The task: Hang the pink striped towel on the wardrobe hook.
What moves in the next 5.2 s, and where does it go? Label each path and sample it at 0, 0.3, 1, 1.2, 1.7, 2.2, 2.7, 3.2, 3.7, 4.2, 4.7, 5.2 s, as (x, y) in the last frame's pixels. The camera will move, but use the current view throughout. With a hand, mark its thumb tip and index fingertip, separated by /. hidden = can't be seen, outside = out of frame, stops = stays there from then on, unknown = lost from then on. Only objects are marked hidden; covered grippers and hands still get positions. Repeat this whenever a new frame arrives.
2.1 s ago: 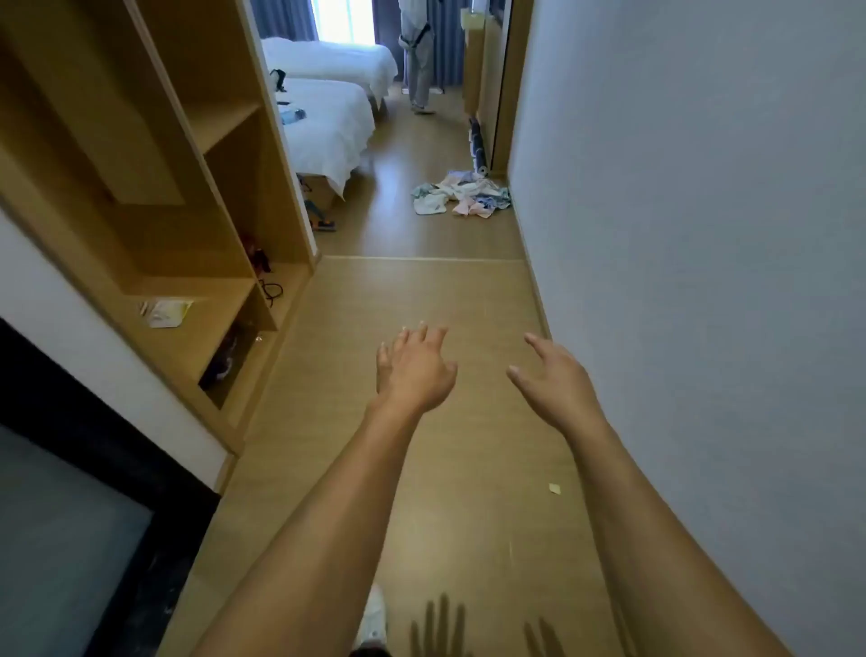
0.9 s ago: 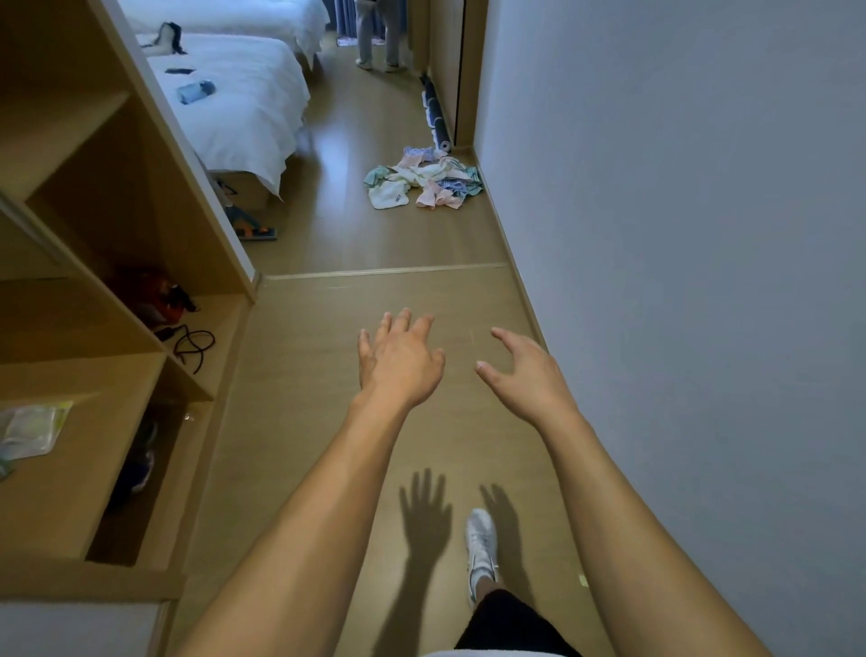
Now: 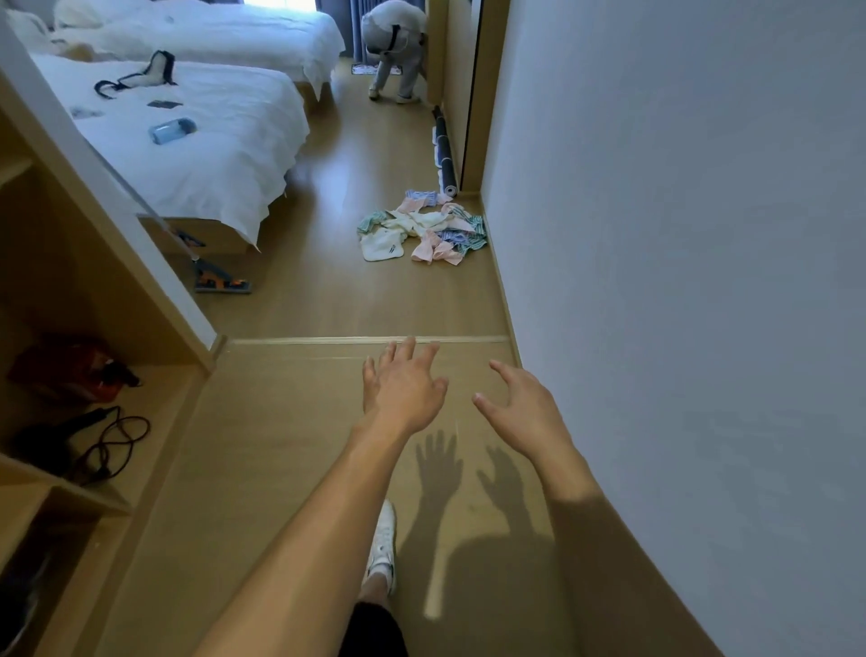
pink striped towel: (425, 248) (425, 248) (425, 248) (425, 248) (425, 248) (425, 248) (425, 248) (425, 248) (425, 248) (421, 236) (424, 177) (421, 87)
left hand: (442, 373)/(433, 338) (435, 272)/(430, 250) (428, 184)/(423, 169) (432, 155)/(425, 142) (426, 130)/(419, 123) (412, 118)/(409, 116) (408, 143)/(406, 140) (415, 226)/(415, 221) (415, 256)/(413, 255) (419, 231)/(418, 231) (419, 160)/(420, 161) (415, 47)/(412, 49)
right hand: (473, 391)/(493, 356) (456, 289)/(475, 270) (444, 187)/(456, 177) (449, 160)/(459, 152) (446, 134)/(451, 128) (430, 116)/(435, 116) (430, 137)/(433, 138) (428, 214)/(430, 215) (425, 258)/(424, 255) (423, 230)/(423, 233) (430, 165)/(429, 163) (420, 50)/(424, 53)

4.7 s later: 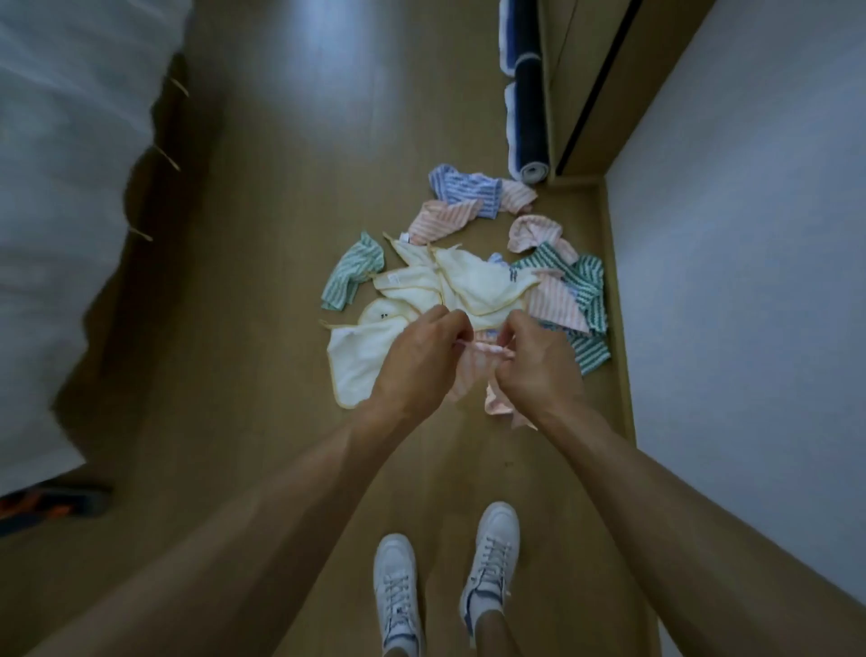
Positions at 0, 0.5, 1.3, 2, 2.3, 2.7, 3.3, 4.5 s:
pink striped towel: (476, 368) (524, 113) hidden hidden hidden hidden hidden hidden

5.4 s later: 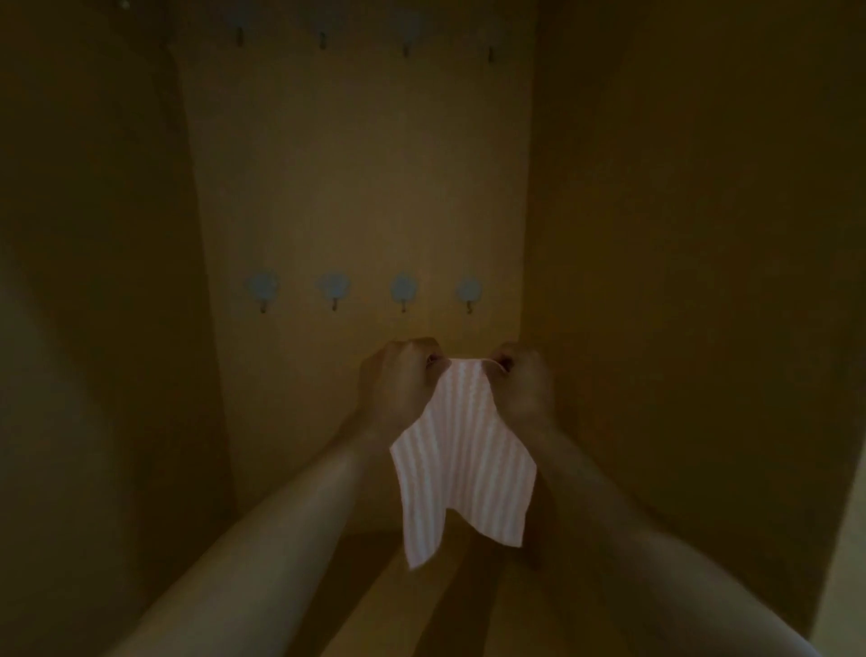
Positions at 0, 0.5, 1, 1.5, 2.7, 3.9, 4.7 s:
pink striped towel: (464, 450) (470, 385) (470, 378) (469, 375) (471, 394) (471, 394) hidden
left hand: (442, 355)/(439, 363) (446, 308)/(443, 319) (451, 308)/(448, 320) (448, 348)/(453, 342) (425, 527)/(418, 460) unknown
right hand: (491, 360)/(487, 371) (494, 316)/(487, 326) (496, 314)/(492, 324) (499, 351)/(489, 362) (484, 533)/(499, 469) unknown

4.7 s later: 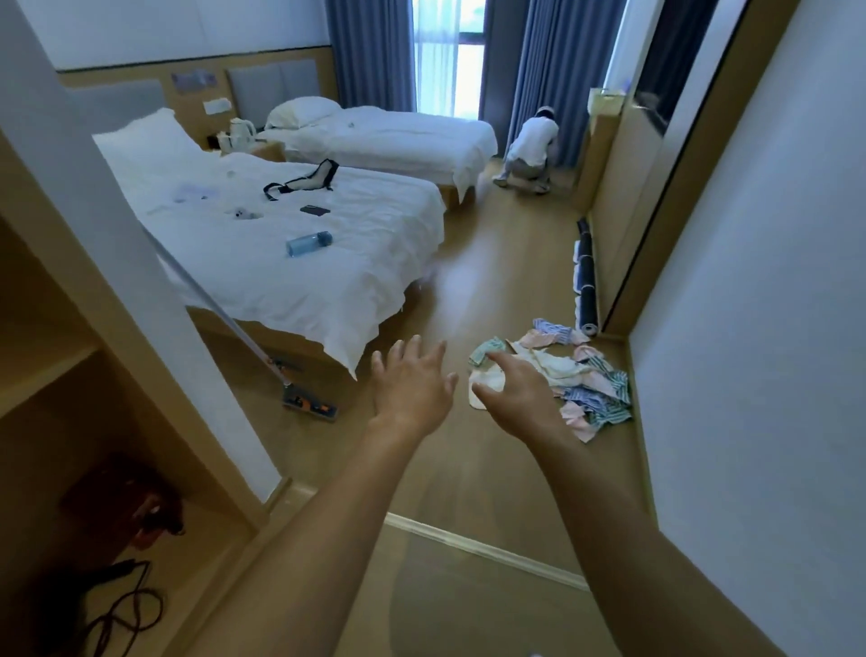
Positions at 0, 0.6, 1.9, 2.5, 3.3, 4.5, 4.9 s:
pink striped towel: (579, 421) (579, 421) (579, 421) (579, 421) (575, 414) (592, 363) (629, 293)
left hand: (453, 367)/(440, 331) (614, 341)/(602, 317) (619, 299)/(613, 292) (618, 307)/(612, 301) (573, 413)/(571, 406) (606, 337)/(605, 338) (630, 261)/(630, 263)
right hand: (475, 381)/(488, 351) (639, 355)/(644, 336) (640, 311)/(652, 306) (644, 313)/(646, 313) (588, 413)/(586, 409) (608, 335)/(610, 336) (654, 257)/(654, 258)

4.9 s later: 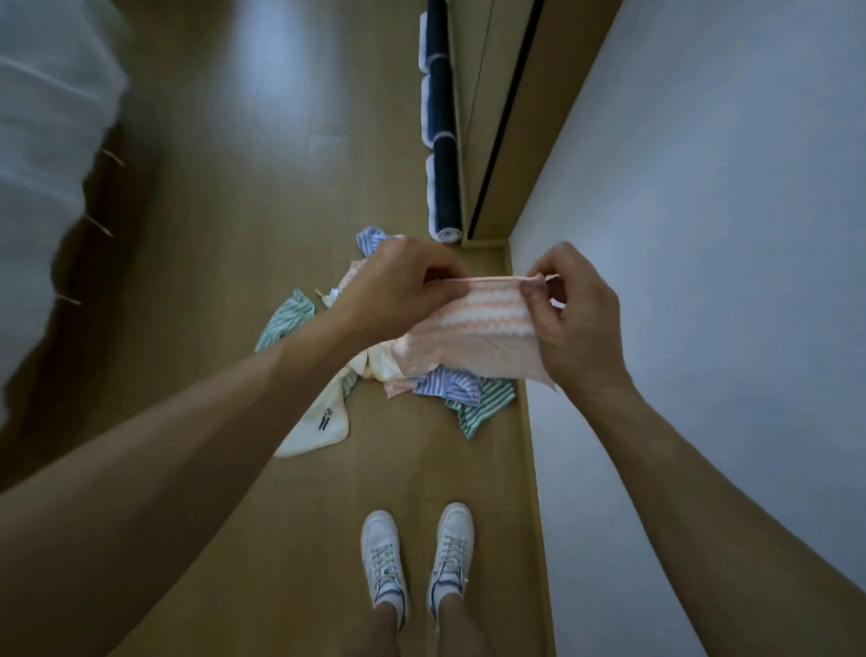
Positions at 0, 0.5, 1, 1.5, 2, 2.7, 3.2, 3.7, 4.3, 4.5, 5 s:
pink striped towel: (476, 332) (326, 115) outside hidden hidden hidden hidden hidden hidden hidden hidden
left hand: (464, 286)/(466, 283) outside unknown
right hand: (533, 274)/(534, 285) outside unknown

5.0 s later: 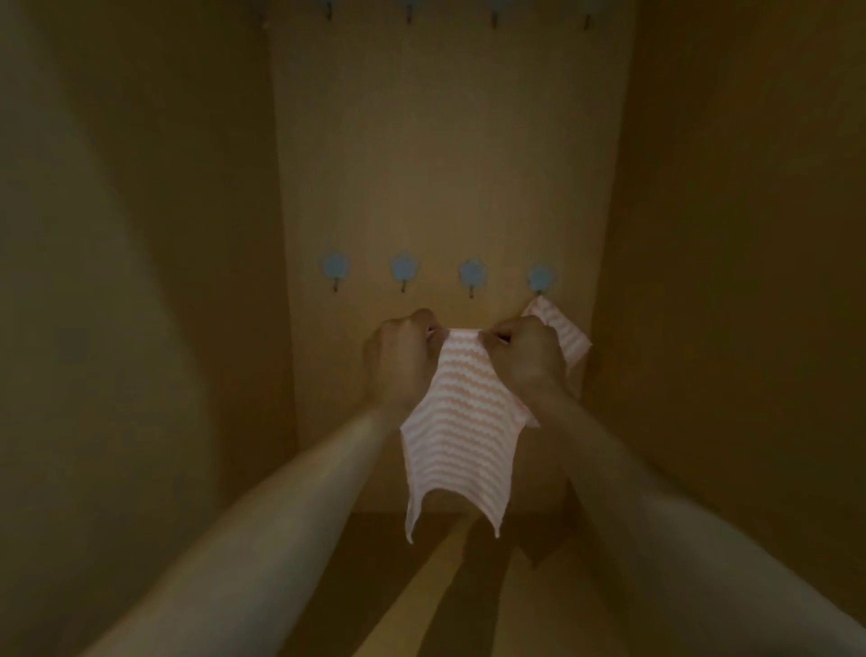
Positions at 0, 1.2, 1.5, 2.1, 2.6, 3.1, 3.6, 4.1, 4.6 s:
pink striped towel: (461, 420) (474, 368) (474, 365) (473, 375) (473, 375) (473, 375) (473, 375) hidden hidden
left hand: (435, 329)/(432, 339) (455, 322)/(458, 327) (461, 362)/(452, 343) (463, 508)/(450, 443) outside unknown
right hand: (487, 330)/(481, 343) (501, 330)/(500, 337) (492, 378)/(502, 362) (527, 529)/(543, 459) outside unknown

